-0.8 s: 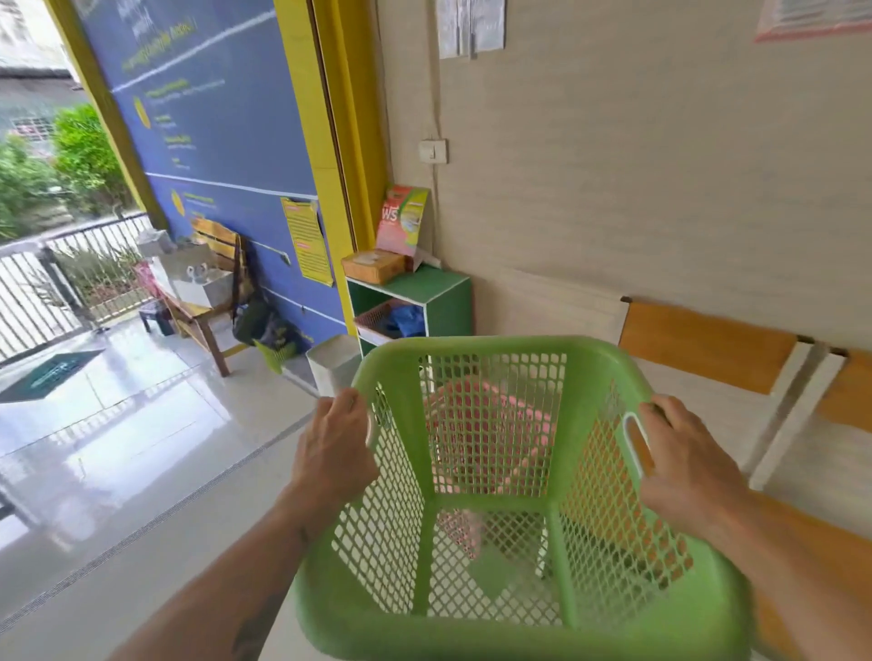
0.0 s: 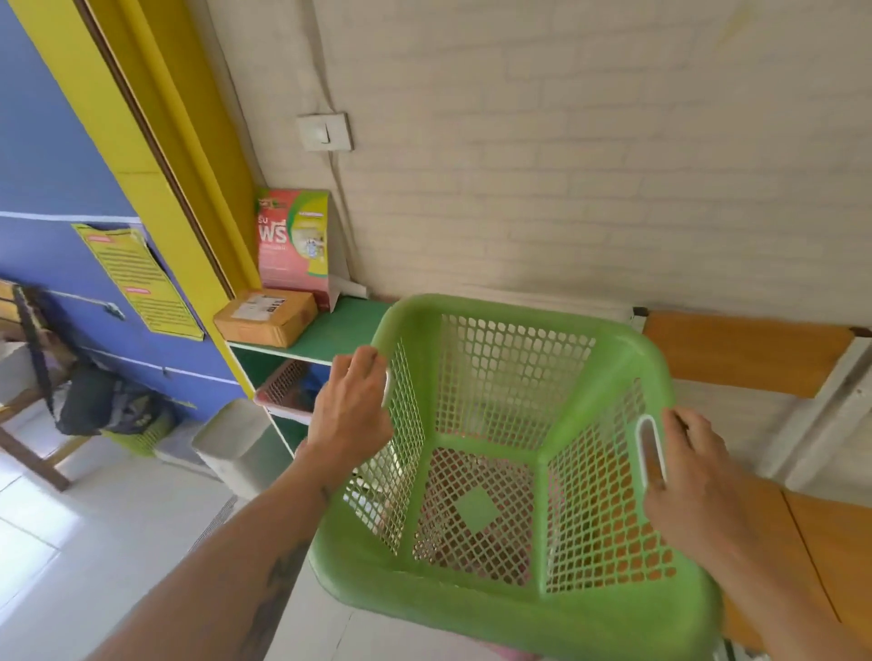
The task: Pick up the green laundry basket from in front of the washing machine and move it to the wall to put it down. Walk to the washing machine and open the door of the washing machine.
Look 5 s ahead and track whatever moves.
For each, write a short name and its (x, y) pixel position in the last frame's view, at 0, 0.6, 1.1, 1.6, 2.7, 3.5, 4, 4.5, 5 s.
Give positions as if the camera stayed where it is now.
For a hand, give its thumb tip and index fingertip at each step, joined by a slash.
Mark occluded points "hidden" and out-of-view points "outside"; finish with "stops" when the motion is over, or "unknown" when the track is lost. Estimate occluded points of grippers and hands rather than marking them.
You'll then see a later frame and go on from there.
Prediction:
green plastic laundry basket: (501, 477) (464, 484) (469, 502) (475, 486) hidden hidden hidden hidden hidden
left hand: (374, 408)/(381, 368) (381, 454)/(406, 430) (397, 477)/(415, 454) (476, 451)/(495, 441) unknown
right hand: (657, 495)/(664, 421) (560, 555)/(562, 497) (547, 568)/(555, 518) (587, 515)/(596, 484) unknown

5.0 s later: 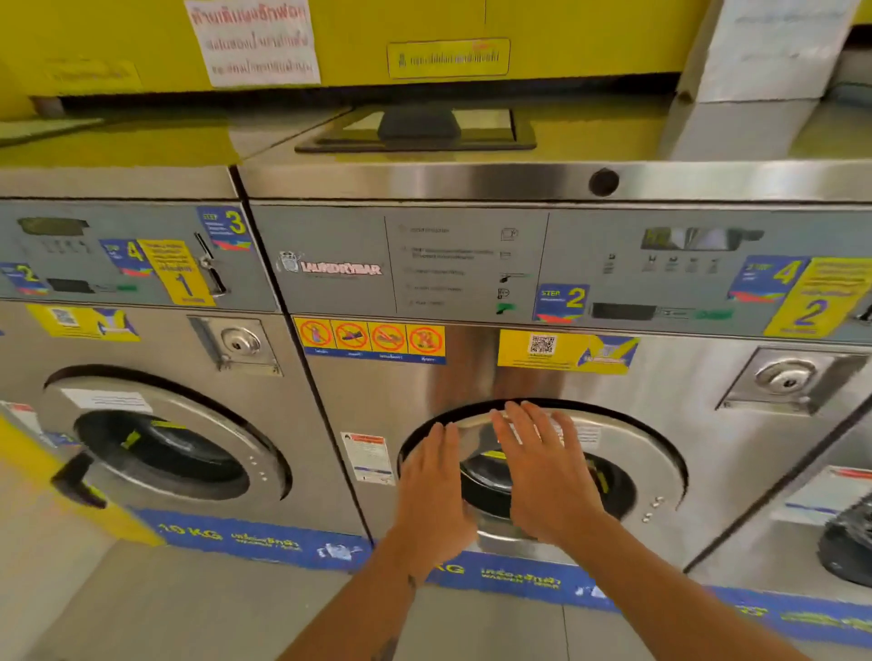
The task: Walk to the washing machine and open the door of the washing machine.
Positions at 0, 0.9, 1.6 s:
round steel-rimmed washing machine door: (545, 473) (586, 611) outside
left hand: (465, 497)/(451, 421) outside/(556, 648) outside
right hand: (522, 519)/(506, 436) outside/(597, 607) outside

